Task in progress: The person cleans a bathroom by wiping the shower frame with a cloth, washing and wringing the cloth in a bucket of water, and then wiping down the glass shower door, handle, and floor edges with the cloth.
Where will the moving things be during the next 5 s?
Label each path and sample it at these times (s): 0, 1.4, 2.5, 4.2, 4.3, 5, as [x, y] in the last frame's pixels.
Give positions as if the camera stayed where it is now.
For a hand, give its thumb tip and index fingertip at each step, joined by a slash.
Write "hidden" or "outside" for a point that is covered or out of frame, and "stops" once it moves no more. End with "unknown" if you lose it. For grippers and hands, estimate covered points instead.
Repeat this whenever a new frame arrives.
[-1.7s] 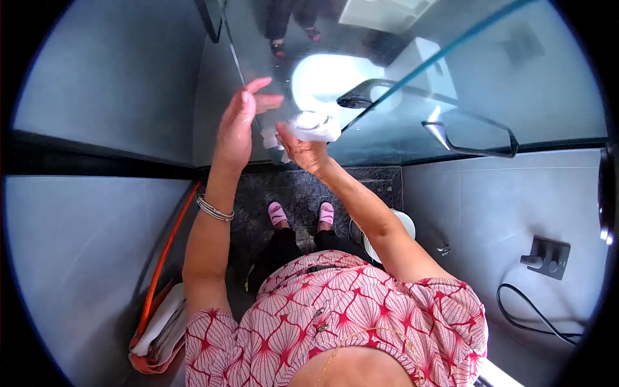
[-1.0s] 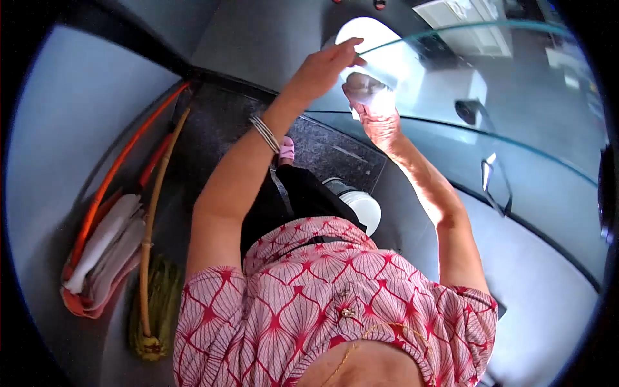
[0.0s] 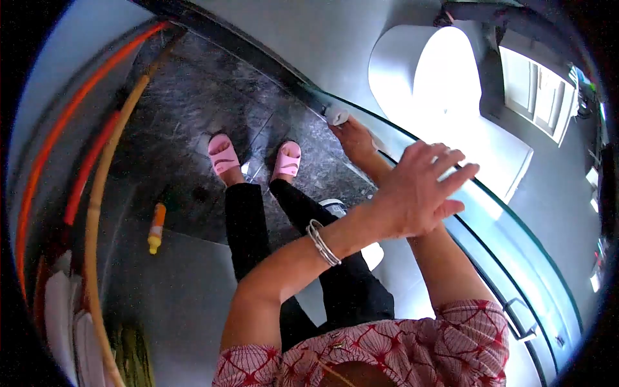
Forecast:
white cleaning cloth: [337, 114] [487, 264] hidden hidden hidden [545, 269]
glass shower door with black handle: [459, 193] [559, 279] [548, 237] [566, 284] [567, 278] [573, 267]
right hand: [337, 138]/[331, 122] [508, 245]/[504, 221] unknown

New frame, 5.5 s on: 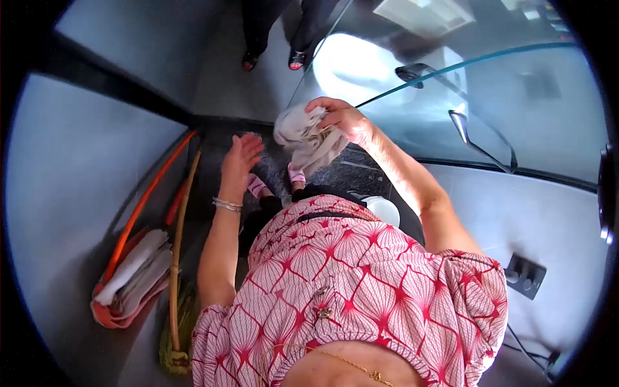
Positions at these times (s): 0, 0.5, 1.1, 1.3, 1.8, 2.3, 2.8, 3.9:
white cleaning cloth: [308, 136] [310, 121] [298, 131] [287, 126] [316, 144] [322, 98] [233, 145] hidden
left hand: [236, 134]/[253, 132] [266, 144]/[287, 139] [259, 138]/[277, 128] [267, 136]/[285, 130] [307, 133]/[310, 123] [321, 94]/[311, 81] [244, 160]/[234, 150] [37, 260]/[28, 258]
right hand: [326, 127]/[307, 112] [329, 98]/[313, 95] [318, 109]/[309, 99] [291, 152]/[280, 134] [332, 132]/[327, 130] [340, 129]/[332, 132] [243, 142]/[231, 153] unknown

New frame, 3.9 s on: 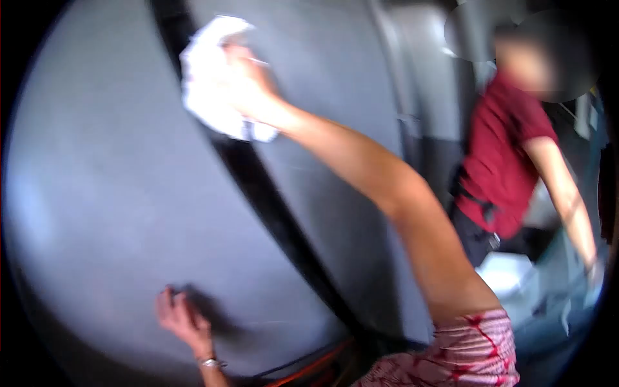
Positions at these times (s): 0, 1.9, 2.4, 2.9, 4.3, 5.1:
white cleaning cloth: [221, 77] hidden hidden hidden [305, 302] [327, 300]

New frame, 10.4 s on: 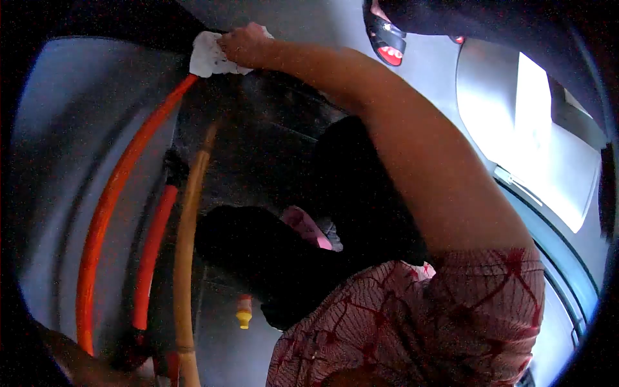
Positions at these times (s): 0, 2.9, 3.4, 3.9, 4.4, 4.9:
white cleaning cloth: hidden hidden [381, 160] [377, 155] [373, 149] [408, 164]
glass shower door with black handle: [551, 227] [551, 227] [551, 227] [551, 227] [470, 174] [463, 160]

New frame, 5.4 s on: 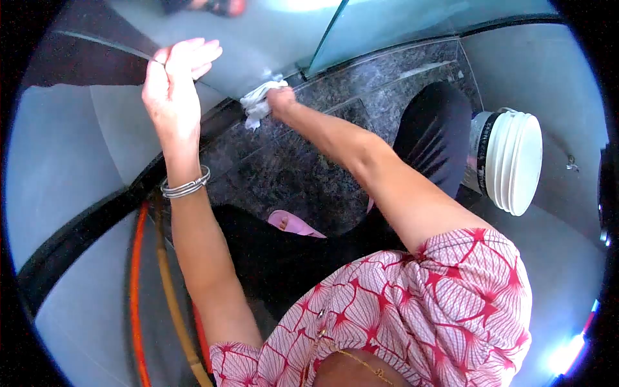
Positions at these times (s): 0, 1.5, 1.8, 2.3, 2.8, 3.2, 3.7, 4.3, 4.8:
white cleaning cloth: [261, 101] [285, 84] [226, 130] [274, 100] [268, 96] [280, 101] [298, 83] [388, 50] [291, 85]
glass shower door with black handle: [280, 34] [249, 52] [246, 54] [270, 50] [268, 49] [262, 40] outside [252, 7] outside
left hand: [178, 44]/[195, 41] [142, 84]/[160, 78] [149, 81]/[166, 76] [159, 76]/[176, 67] [162, 86]/[180, 73] [160, 80]/[178, 71] [339, 34]/[331, 9] [364, 20]/[352, 22] [352, 20]/[338, 20]
right hand: [266, 94]/[266, 94] [285, 90]/[287, 91] [230, 117]/[224, 111] [292, 89]/[272, 81] [267, 85]/[259, 83] [282, 90]/[279, 87] [313, 72]/[310, 69] [402, 41]/[397, 39] [291, 70]/[288, 77]

